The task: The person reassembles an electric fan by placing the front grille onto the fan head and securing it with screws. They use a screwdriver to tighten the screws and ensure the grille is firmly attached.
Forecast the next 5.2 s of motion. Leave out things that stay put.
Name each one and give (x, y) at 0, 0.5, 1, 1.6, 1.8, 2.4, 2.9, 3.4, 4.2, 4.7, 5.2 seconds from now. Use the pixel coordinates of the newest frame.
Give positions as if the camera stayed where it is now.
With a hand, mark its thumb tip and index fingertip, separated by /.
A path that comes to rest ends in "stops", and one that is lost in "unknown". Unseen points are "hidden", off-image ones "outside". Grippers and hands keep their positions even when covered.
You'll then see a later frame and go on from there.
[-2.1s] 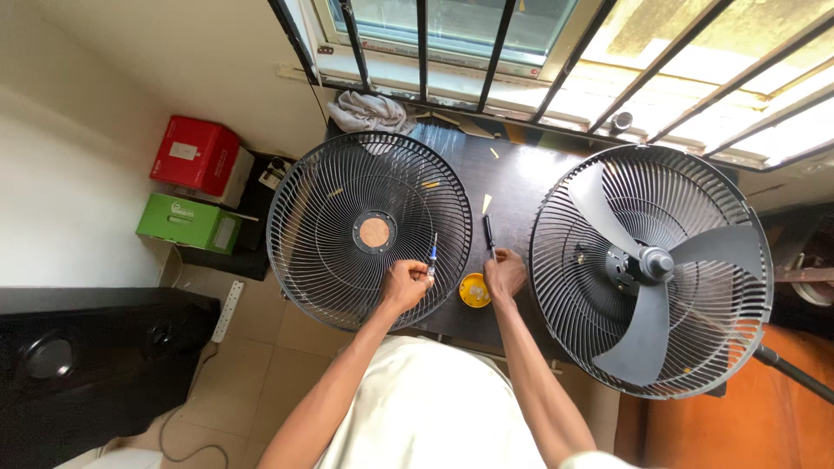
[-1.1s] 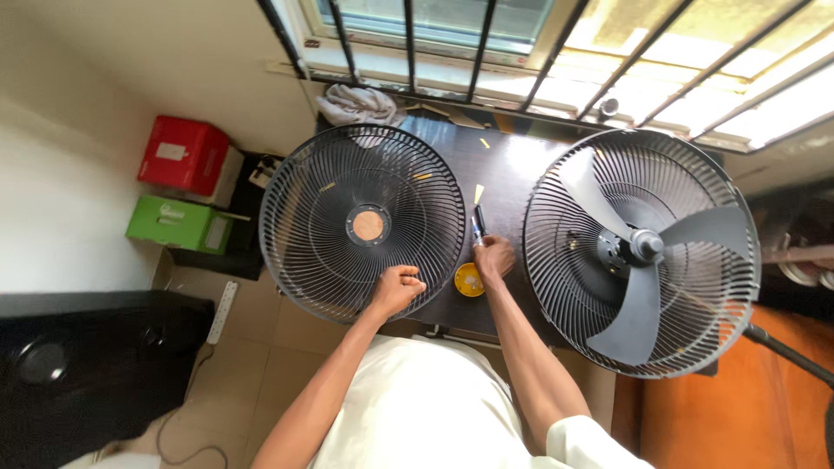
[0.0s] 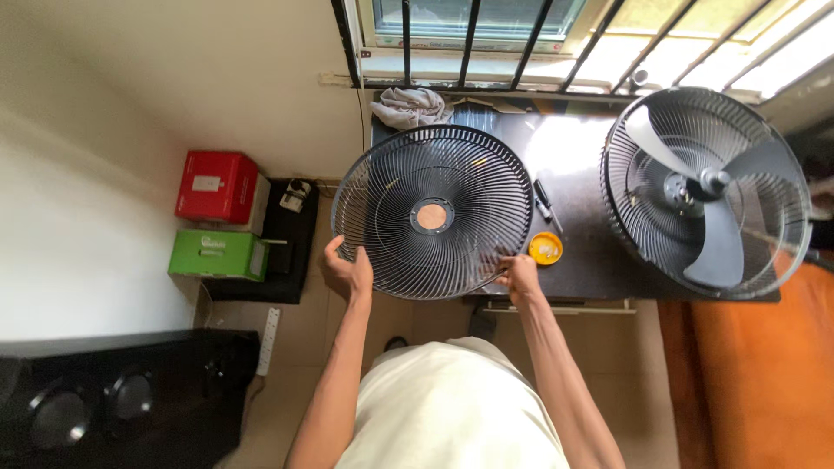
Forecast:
round black fan front grille with red centre badge: (431, 215) (550, 242) (702, 365) outside outside outside outside outside outside outside outside
left hand: (361, 249)/(340, 243) (431, 253)/(433, 248) (579, 348)/(587, 329) (764, 435)/(790, 414) (818, 409)/outside outside outside outside outside outside outside
right hand: (502, 259)/(502, 257) (616, 362)/(614, 350) outside outside outside outside outside outside outside outside outside

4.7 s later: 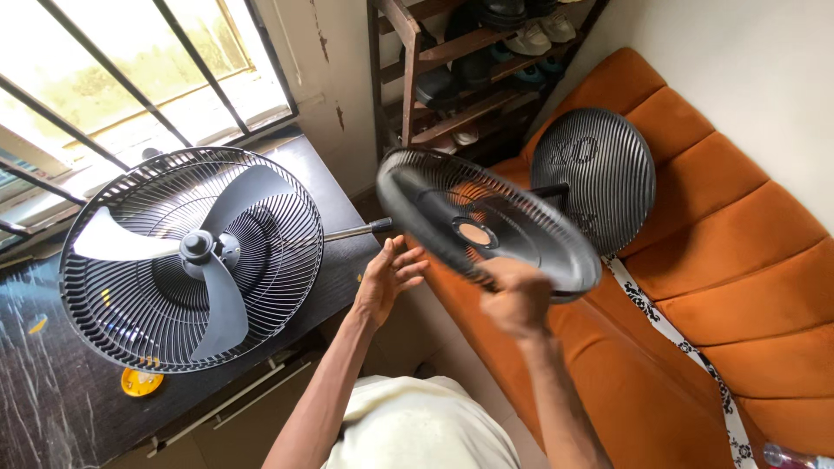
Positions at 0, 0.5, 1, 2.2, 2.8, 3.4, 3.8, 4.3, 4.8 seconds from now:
round black fan front grille with red centre badge: (482, 227) (406, 209) (233, 269) (44, 363) (52, 394) (3, 399) outside (29, 355) (50, 344)
left hand: (387, 242)/(407, 239) (342, 282)/(337, 256) (161, 387)/(165, 372) outside outside outside outside outside outside
right hand: (486, 276)/(480, 270) (398, 311)/(411, 285) (364, 225)/(376, 187) (163, 262)/(136, 244) (164, 252)/(150, 249) (152, 276)/(118, 262) (163, 273)/(128, 250) (170, 230)/(169, 231) (132, 220)/(125, 222)

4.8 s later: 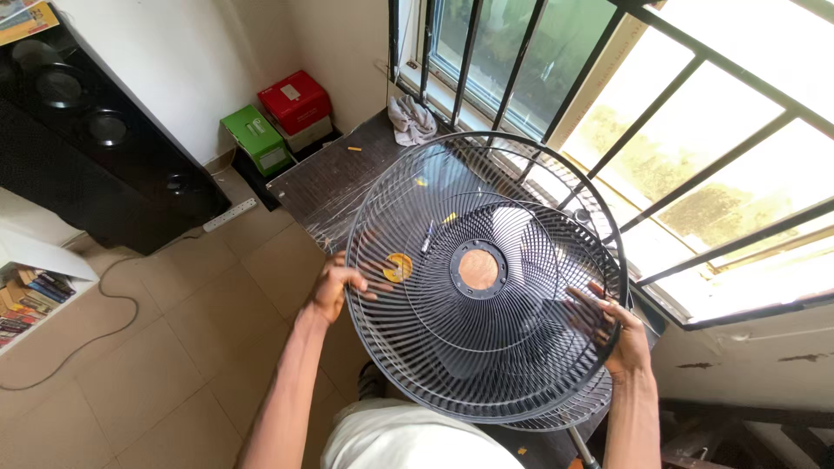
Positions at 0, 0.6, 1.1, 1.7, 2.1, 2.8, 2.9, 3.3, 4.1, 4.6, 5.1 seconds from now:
round black fan front grille with red centre badge: (480, 271) (467, 252) (359, 247) (231, 330) (187, 335) (347, 282) (391, 270) (498, 302) (524, 300) (534, 297) (541, 302)
left hand: (361, 278)/(373, 261) (385, 315)/(391, 275) (291, 351)/(280, 299) (218, 372)/(202, 359) (161, 344)/(157, 344) (252, 322)/(247, 313) (278, 315)/(264, 310) (367, 272)/(371, 285) (417, 293)/(411, 311) (426, 274)/(413, 288) (433, 252)/(422, 261)
right hand: (598, 308)/(588, 291) (559, 324)/(566, 321) (489, 310)/(493, 286) (271, 412)/(259, 366) (210, 397)/(210, 370) (467, 333)/(475, 323) (508, 341)/(514, 332) (611, 394)/(602, 378) (624, 359)/(633, 320) (633, 362)/(641, 331) (626, 371)/(650, 363)

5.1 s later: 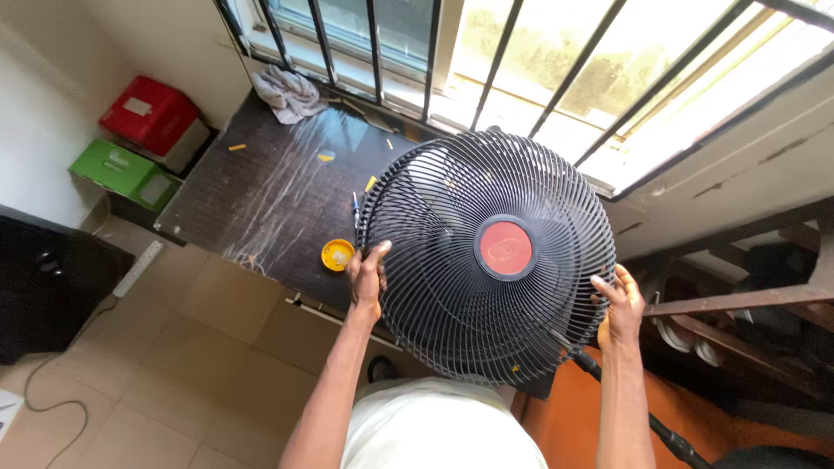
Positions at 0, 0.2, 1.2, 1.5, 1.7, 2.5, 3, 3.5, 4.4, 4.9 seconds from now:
round black fan front grille with red centre badge: (503, 249) (503, 248) (481, 244) (483, 243) (486, 244) (487, 245) (486, 247) (479, 244) stops
left hand: (386, 243)/(378, 257) (387, 245)/(380, 256) (406, 280)/(368, 273) (410, 287)/(362, 285) (416, 289)/(366, 291) (420, 294)/(367, 302) (418, 293)/(367, 306) (412, 293)/(367, 311) (405, 305)/(383, 323) (411, 316)/(407, 340)
right hand: (596, 280)/(613, 263) (594, 275)/(616, 258) (557, 241)/(580, 213) (557, 237)/(579, 207) (561, 234)/(578, 203) (559, 231)/(572, 200) (559, 235)/(575, 205) (555, 236)/(572, 203) (557, 218)/(575, 209) (555, 222)/(574, 244)

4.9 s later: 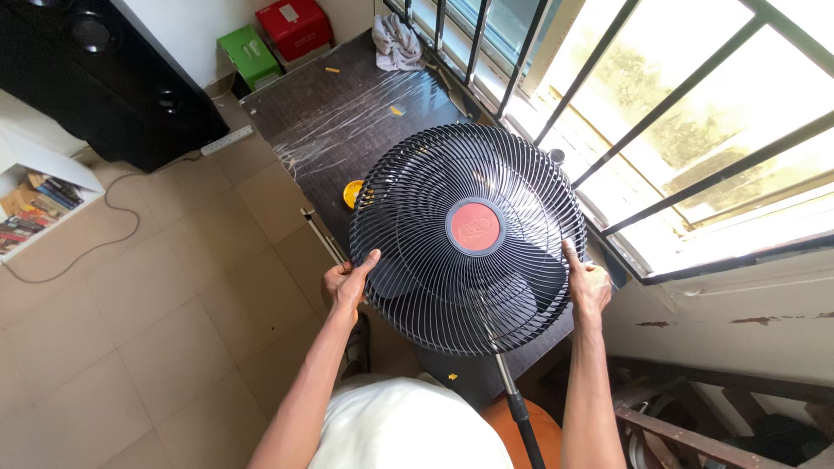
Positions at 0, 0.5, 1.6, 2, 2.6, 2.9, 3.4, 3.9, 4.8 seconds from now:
left hand: (377, 254)/(363, 273) (391, 301)/(380, 313) (400, 317)/(400, 327) (397, 330)/(401, 335) (397, 312)/(394, 312) (391, 309)/(398, 311) (381, 299)/(398, 300) (379, 298)/(385, 297) (338, 232)/(363, 238)
right hand: (566, 243)/(578, 276) (569, 272)/(573, 294) (490, 344)/(488, 344) (491, 343)/(484, 345) (489, 344)/(480, 336) (489, 338)/(482, 333) (560, 317)/(545, 308) (553, 308)/(543, 300) (370, 247)/(380, 208)

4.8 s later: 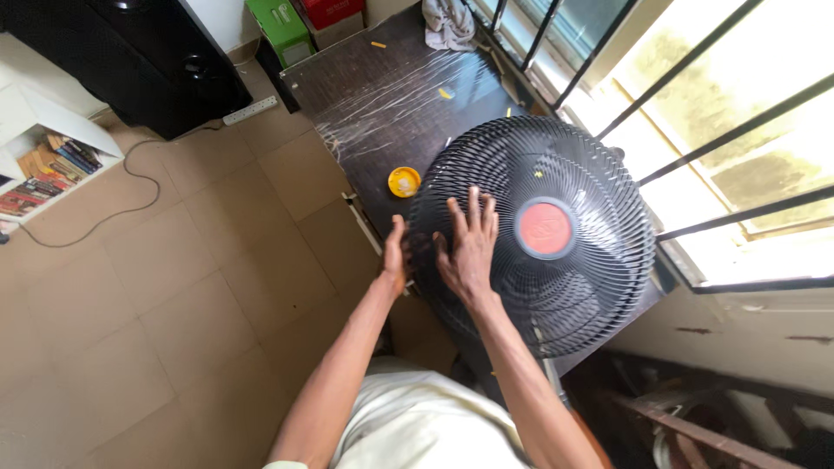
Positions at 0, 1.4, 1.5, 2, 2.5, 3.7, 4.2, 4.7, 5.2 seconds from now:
round black fan front grille with red centre badge: (543, 229) (524, 203) (526, 205) (528, 199) (533, 201) (533, 199) (536, 198) (544, 220) (544, 220)
left hand: (396, 218)/(415, 224) (387, 182)/(413, 182) (387, 183)/(413, 184) (382, 189)/(408, 183) (383, 192)/(411, 186) (384, 194)/(414, 187) (413, 203)/(414, 188) (407, 234)/(405, 227) (382, 270)/(375, 258)
right hand: (438, 236)/(453, 197) (409, 254)/(422, 192) (410, 255)/(423, 193) (411, 252)/(425, 200) (411, 253)/(428, 201) (408, 241)/(431, 191) (411, 242)/(430, 187) (447, 232)/(452, 202) (389, 290)/(383, 269)

